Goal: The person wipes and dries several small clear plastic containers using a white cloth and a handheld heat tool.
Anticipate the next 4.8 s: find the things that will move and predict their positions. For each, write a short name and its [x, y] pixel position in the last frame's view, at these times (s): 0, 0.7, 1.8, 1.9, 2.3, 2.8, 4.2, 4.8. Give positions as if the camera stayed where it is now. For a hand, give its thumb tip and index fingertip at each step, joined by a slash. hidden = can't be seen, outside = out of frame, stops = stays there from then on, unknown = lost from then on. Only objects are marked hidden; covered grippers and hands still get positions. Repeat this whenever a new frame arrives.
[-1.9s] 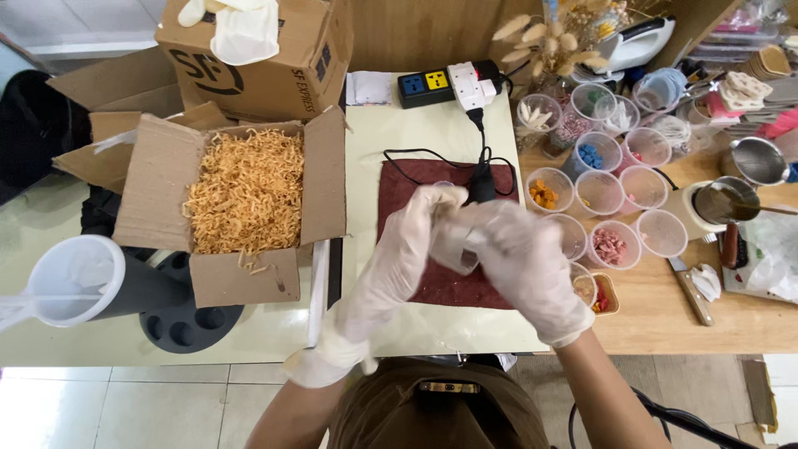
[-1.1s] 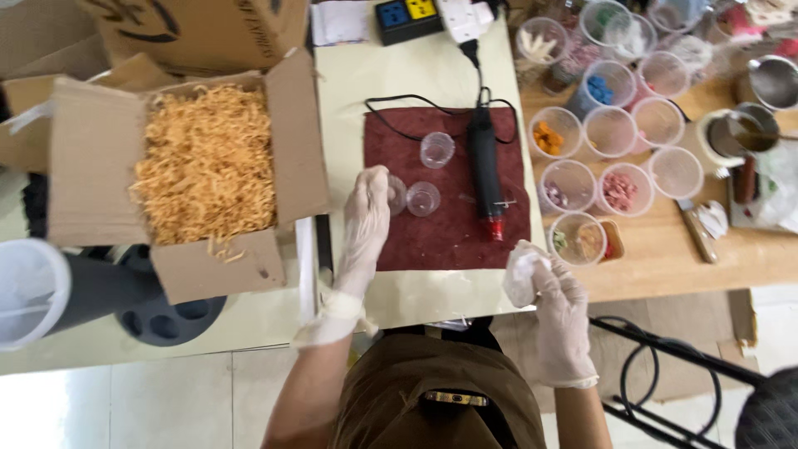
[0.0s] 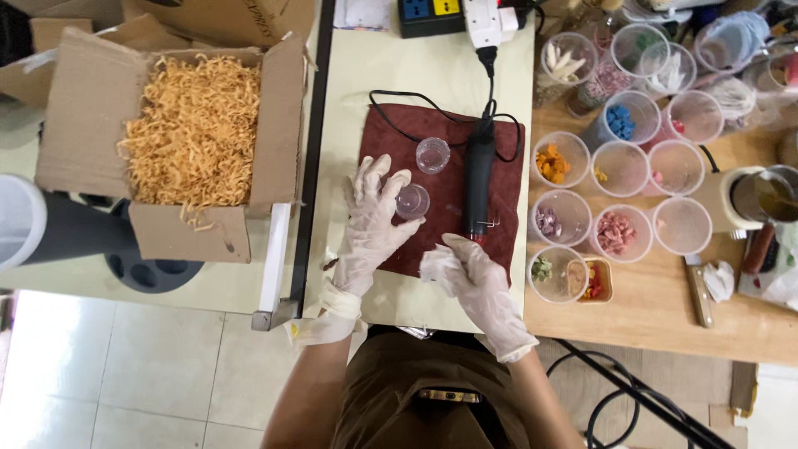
black heat gun with red nozzle: [478, 178] [478, 178] [585, 203] [593, 191] [562, 137] [462, 130] [411, 139] [400, 132]
small clear plastic cup: [431, 155] [431, 155] [442, 170] [453, 181] [452, 200] stops
left hand: [418, 225]/[408, 177] [432, 182]/[419, 124] [448, 186]/[442, 137] [456, 197]/[454, 148] [448, 223]/[432, 169] [448, 191]/[429, 143] [438, 170]/[428, 143] [427, 165]/[421, 143]
right hand: [449, 268]/[447, 238] [477, 248]/[476, 239] [601, 192]/[567, 170] [598, 179]/[588, 146] [582, 82]/[559, 95] [452, 99]/[441, 77] [452, 244]/[491, 199] [402, 274]/[401, 266]

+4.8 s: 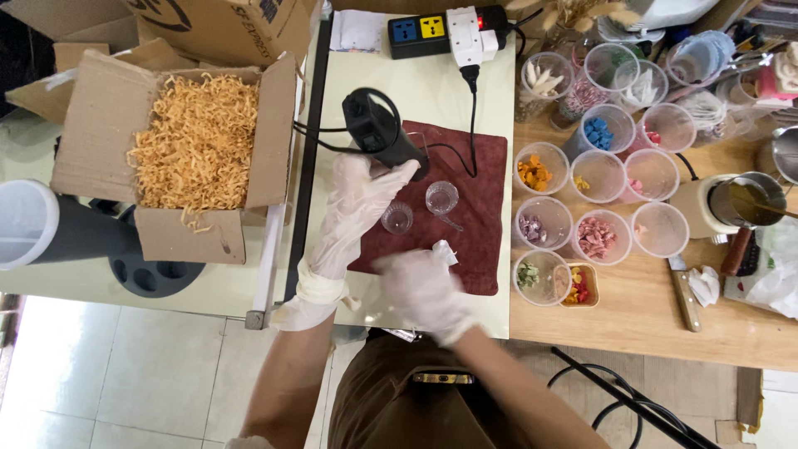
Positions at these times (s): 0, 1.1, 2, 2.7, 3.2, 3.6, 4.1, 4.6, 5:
black heat gun with red nozzle: [387, 137] [397, 149] [406, 149] [419, 148] [416, 150] [418, 152] [418, 155] [414, 156] [420, 168]
crumpled white cloth: [443, 254] [429, 272] [460, 231] [427, 254] [462, 236] stops
left hand: [413, 167]/[407, 148] [423, 182]/[416, 151] [428, 180]/[423, 157] [440, 181]/[435, 168] [438, 182]/[432, 174] [438, 185]/[433, 177] [440, 187]/[436, 172] [437, 190]/[432, 175] [439, 199]/[434, 188]
right hand: [395, 276]/[394, 268] [428, 266]/[422, 260] [455, 233]/[454, 228] [421, 268]/[410, 262] [462, 250]/[457, 229] stops

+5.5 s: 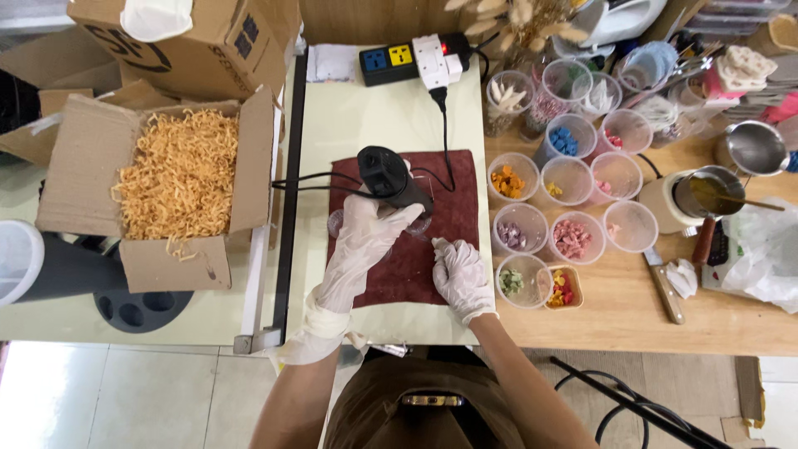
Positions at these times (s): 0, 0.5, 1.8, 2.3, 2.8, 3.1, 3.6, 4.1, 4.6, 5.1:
black heat gun with red nozzle: [394, 182] [391, 184] [387, 189] [391, 190] [382, 191] [379, 191] [387, 190] [394, 174] [366, 182] [368, 188]
left hand: [417, 211]/[410, 179] [412, 215]/[407, 195] [407, 218]/[397, 211] [409, 219]/[401, 209] [403, 220]/[397, 210] [401, 221]/[395, 210] [409, 221]/[397, 216] [413, 206]/[405, 199] [393, 209]/[380, 206] [392, 217]/[386, 210]

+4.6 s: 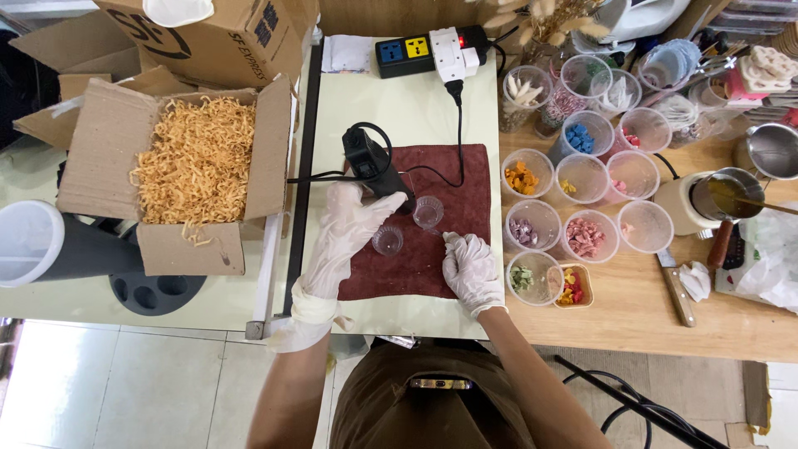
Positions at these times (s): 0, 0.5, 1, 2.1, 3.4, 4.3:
black heat gun with red nozzle: [378, 170] [379, 176] [378, 174] [375, 177] [392, 170] [418, 152]
left hand: [404, 198]/[390, 195] [403, 205]/[396, 199] [403, 201]/[393, 178] [399, 205]/[391, 182] [412, 195]/[403, 184] [433, 189]/[427, 181]
right hand: [451, 255]/[448, 237] [451, 254]/[447, 236] [451, 255]/[448, 237] [451, 255]/[447, 237] [454, 137]/[442, 138] [413, 160]/[415, 129]

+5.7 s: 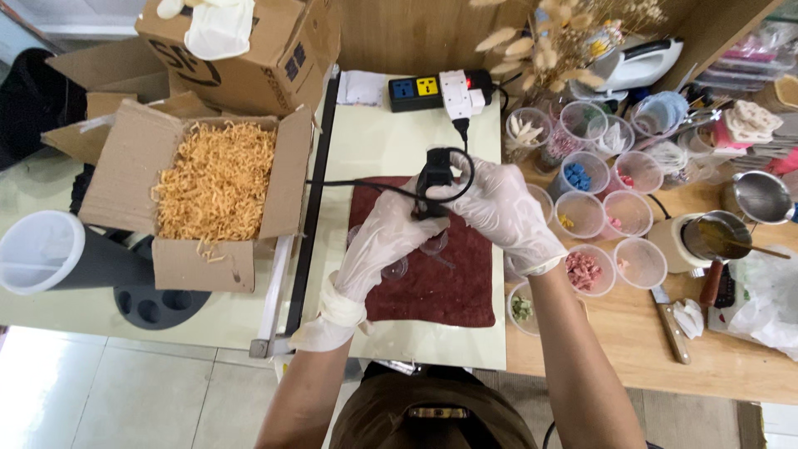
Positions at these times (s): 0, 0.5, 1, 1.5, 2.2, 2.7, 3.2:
black heat gun with red nozzle: [434, 187] [438, 185] [447, 170] [433, 179] [413, 183] stops
crumpled white cloth: hidden hidden hidden [491, 241] [425, 225] [443, 236] [457, 221]
left hand: [444, 222]/[444, 193] [447, 224]/[445, 193] [437, 206]/[434, 180] [430, 186]/[420, 157] [449, 285]/[416, 246] [447, 282]/[415, 242] [430, 250]/[420, 210]
right hand: [431, 194]/[433, 162] [435, 194]/[442, 165] [452, 183]/[461, 161] [489, 241]/[489, 234] [425, 240]/[417, 226] [455, 255]/[440, 244] [464, 235]/[455, 223]

